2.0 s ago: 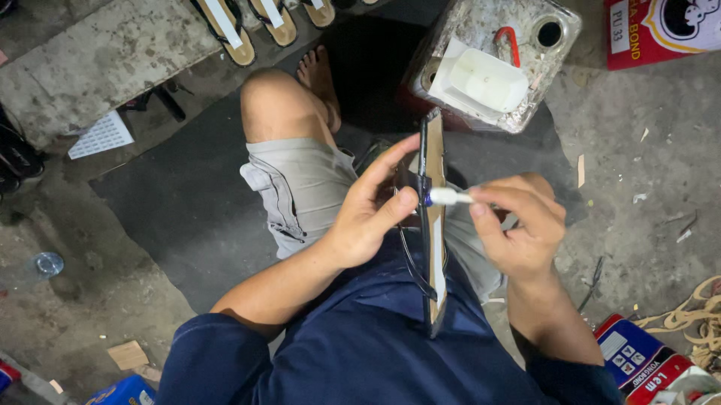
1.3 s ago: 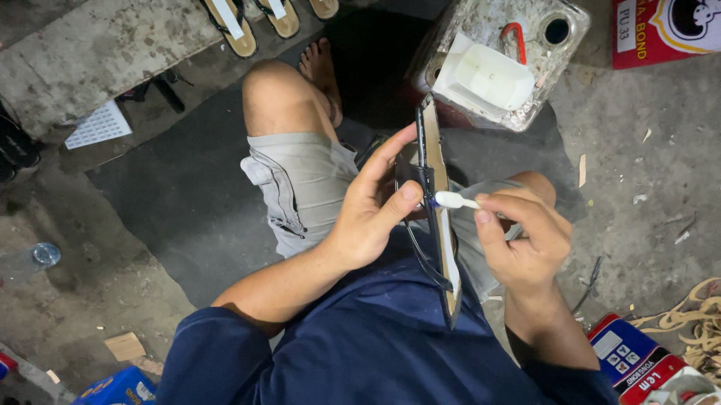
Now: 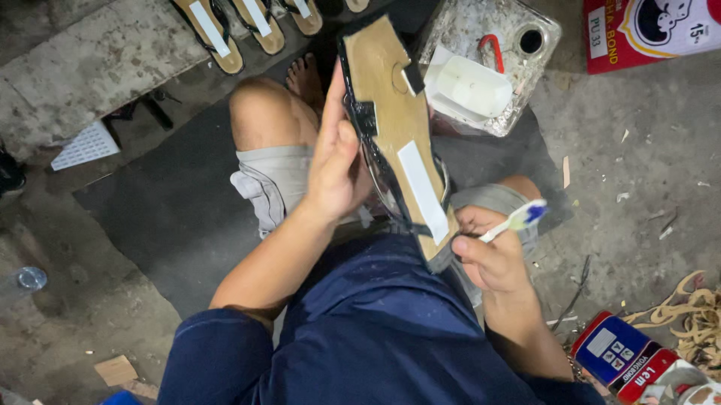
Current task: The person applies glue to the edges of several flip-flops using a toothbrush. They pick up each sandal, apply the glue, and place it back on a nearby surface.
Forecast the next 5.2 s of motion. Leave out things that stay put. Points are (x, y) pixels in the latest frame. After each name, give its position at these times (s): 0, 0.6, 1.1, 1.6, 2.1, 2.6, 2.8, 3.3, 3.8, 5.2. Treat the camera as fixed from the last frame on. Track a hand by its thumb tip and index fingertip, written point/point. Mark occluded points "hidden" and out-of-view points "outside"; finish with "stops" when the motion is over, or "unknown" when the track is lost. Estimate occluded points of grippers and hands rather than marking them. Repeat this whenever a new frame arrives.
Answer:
black sandal with tan underside: (397, 141) (398, 99) (384, 135) (436, 145) (431, 137) (433, 138) (438, 139) (437, 139) (394, 145) (404, 123)
white toothbrush with blue bristles: (498, 230) (480, 151) (530, 99) (460, 183) (458, 192) (470, 202) (464, 211) (470, 175) (528, 83) (447, 216)
left hand: (344, 132)/(351, 66) (358, 138)/(418, 127) (346, 144)/(398, 156) (386, 167)/(439, 189) (390, 183)/(416, 133) (393, 198)/(419, 138) (396, 205)/(422, 142) (378, 177)/(446, 183) (351, 150)/(409, 170) (376, 159)/(393, 109)
right hand: (459, 244)/(449, 229) (476, 166)/(475, 152) (505, 97)/(503, 92) (466, 186)/(470, 175) (459, 193)/(464, 189) (471, 204)/(480, 199) (464, 210)/(474, 207) (474, 181)/(483, 174) (526, 94)/(525, 86) (450, 214)/(455, 210)

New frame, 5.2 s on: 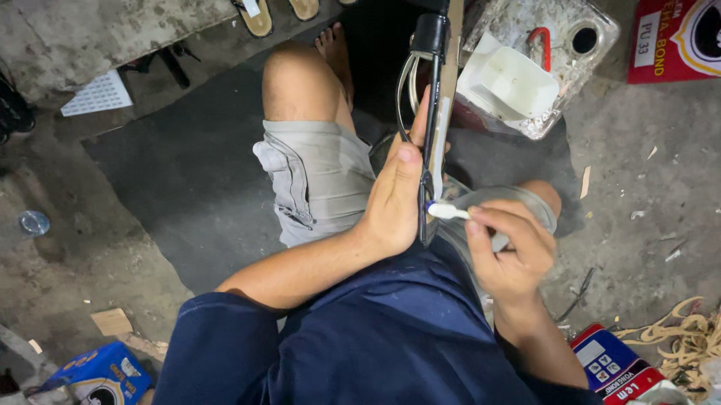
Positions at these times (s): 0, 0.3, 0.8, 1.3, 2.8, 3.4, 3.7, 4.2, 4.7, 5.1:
black sandal with tan underside: (439, 113) (444, 115) (447, 116) (461, 121) (475, 151) (429, 155) (418, 134) (446, 158) stops
white toothbrush with blue bristles: (469, 215) (477, 204) (477, 219) (487, 209) (553, 189) (543, 90) (583, 131) (469, 219) (478, 226) (487, 226)
left hand: (408, 148)/(426, 95) (414, 158)/(430, 105) (417, 160)/(434, 100) (426, 169)/(446, 114) (461, 178)/(456, 141) (427, 169)/(421, 130) (416, 155)/(406, 144) (434, 178)/(428, 197) (441, 181)/(439, 184) (443, 186)/(440, 174)
right hand: (471, 214)/(478, 210) (486, 208)/(490, 201) (489, 220)/(494, 213) (495, 211)/(502, 203) (505, 171)/(530, 170) (526, 88)/(524, 84) (550, 120)/(553, 116) (473, 223)/(472, 212) (482, 229)/(486, 219) (492, 228)/(500, 218)

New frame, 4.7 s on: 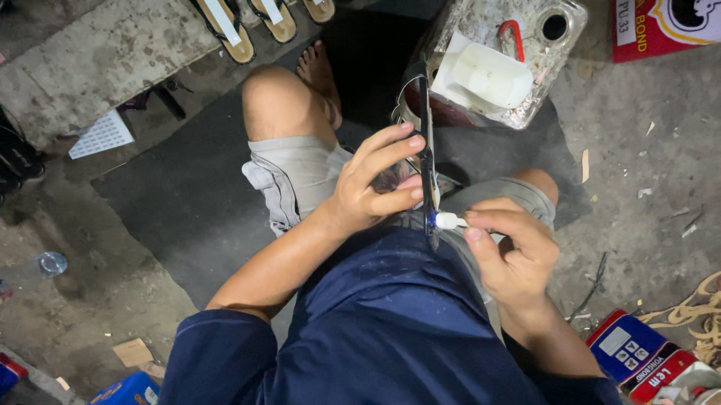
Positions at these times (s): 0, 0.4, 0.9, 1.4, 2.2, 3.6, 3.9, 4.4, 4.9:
black sandal with tan underside: (427, 163) (430, 160) (436, 166) (445, 175) (436, 199) (429, 206) (427, 202) stops
white toothbrush with blue bristles: (466, 224) (474, 224) (478, 213) (513, 140) (526, 132) (504, 154) (498, 165) (498, 185) (482, 148)
left hand: (426, 183)/(421, 186) (428, 187)/(419, 176) (432, 189)/(427, 165) (432, 202)/(443, 123) (419, 202)/(453, 147) (418, 198)/(449, 135) (417, 194)/(451, 134) (417, 191)/(449, 128) (410, 163)/(420, 170)
right hand: (470, 226)/(473, 216) (479, 225)/(486, 214) (481, 215)/(486, 208) (517, 154)/(525, 142) (530, 145)/(544, 131) (508, 155)/(518, 150) (506, 166)/(513, 159) (515, 179)/(518, 171) (496, 151)/(500, 146)

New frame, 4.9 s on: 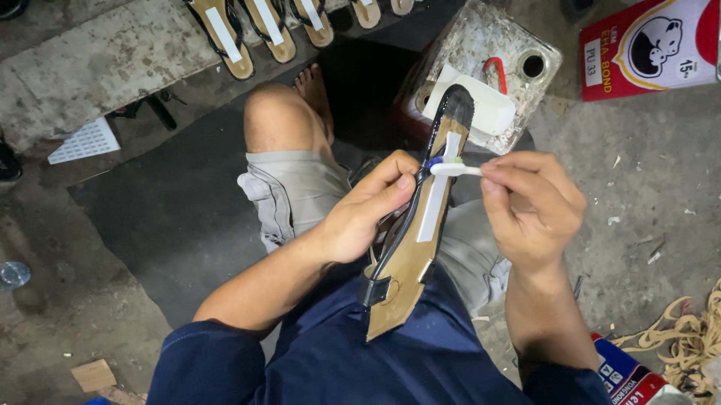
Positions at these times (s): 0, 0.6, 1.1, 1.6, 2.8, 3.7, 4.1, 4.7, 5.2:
black sandal with tan underside: (422, 214) (419, 213) (417, 213) (419, 208) (424, 177) (421, 176) (405, 169) (402, 170) (418, 163)
white toothbrush with blue bristles: (475, 171) (474, 177) (471, 186) (466, 196) (478, 189) (454, 220) (446, 235) (441, 251) (493, 171)
left hand: (410, 181)/(418, 189) (404, 177)/(418, 185) (405, 180)/(418, 188) (407, 179)/(418, 186) (397, 160)/(405, 133) (415, 175)/(422, 135) (411, 162)/(415, 123) (405, 153)/(412, 119) (384, 151)/(389, 116)
right hand: (488, 174)/(493, 169) (490, 181)/(490, 174) (483, 186)/(488, 183) (476, 194)/(480, 191) (480, 192)/(482, 180) (456, 221)/(460, 216) (447, 235)/(453, 229) (444, 247)/(449, 242) (470, 198)/(462, 177)

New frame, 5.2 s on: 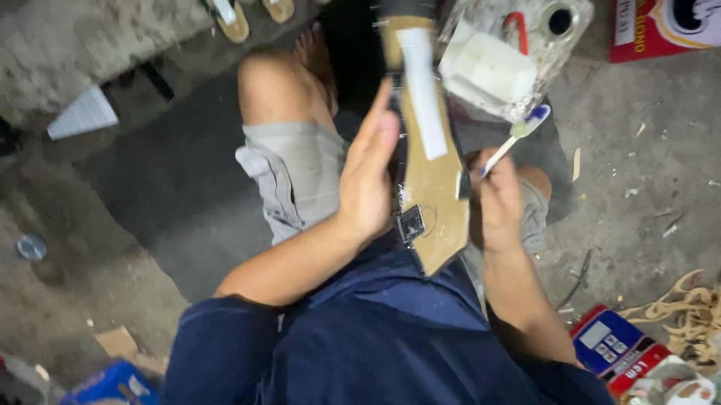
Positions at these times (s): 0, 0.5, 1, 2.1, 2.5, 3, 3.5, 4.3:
black sandal with tan underside: (426, 135) (402, 135) (421, 133) (171, 47) (188, 38) (189, 42) (166, 5) (166, 5)
white toothbrush with blue bristles: (507, 144) (588, 91) (509, 33) (444, 102) (421, 100) (415, 112) (474, 84) hidden
left hand: (388, 120)/(395, 80) (377, 202)/(356, 101) (327, 189)/(320, 105) (169, 52)/(110, 56) (183, 44)/(128, 41) (191, 54)/(130, 52) (392, 173)/(385, 88) (448, 225)/(439, 203)
right hand: (480, 173)/(472, 150) (533, 149)/(513, 117) (465, 107)/(483, 95) (422, 119)/(432, 114) (401, 118)/(410, 116) (396, 133)/(401, 133) (443, 86)/(463, 70) (625, 379)/(615, 390)

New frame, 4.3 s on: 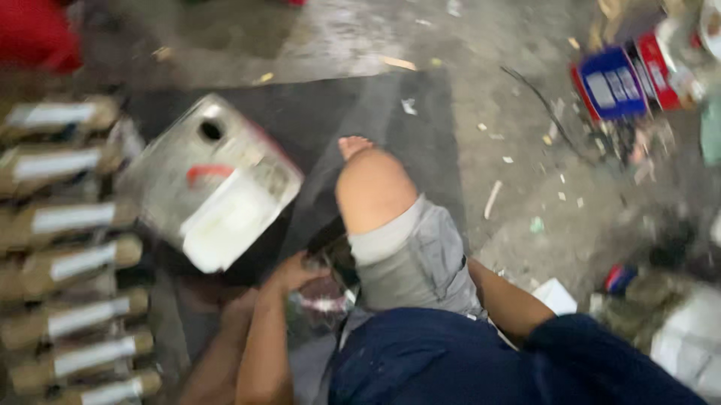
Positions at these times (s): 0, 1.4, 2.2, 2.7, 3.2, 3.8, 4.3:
white toothbrush with blue bristles: hidden (432, 149) (288, 242) (291, 221) (267, 280) (226, 383) hidden
black sandal with tan underside: hidden hidden hidden hidden outside outside (212, 358)
glue-stained metal can with red handle: (212, 182) (212, 182) (187, 185) (196, 182) stops
left hand: (332, 270)/(318, 248) (198, 355)/(177, 342) (173, 300)/(192, 282) (159, 396)/(114, 387) outside outside (253, 402)/(290, 376)
right hand: (537, 164)/(543, 180) (417, 162)/(413, 146) (246, 267)/(258, 240) (263, 244)/(266, 230) (231, 304)/(236, 286) (221, 403)/(205, 385) outside/(232, 364)

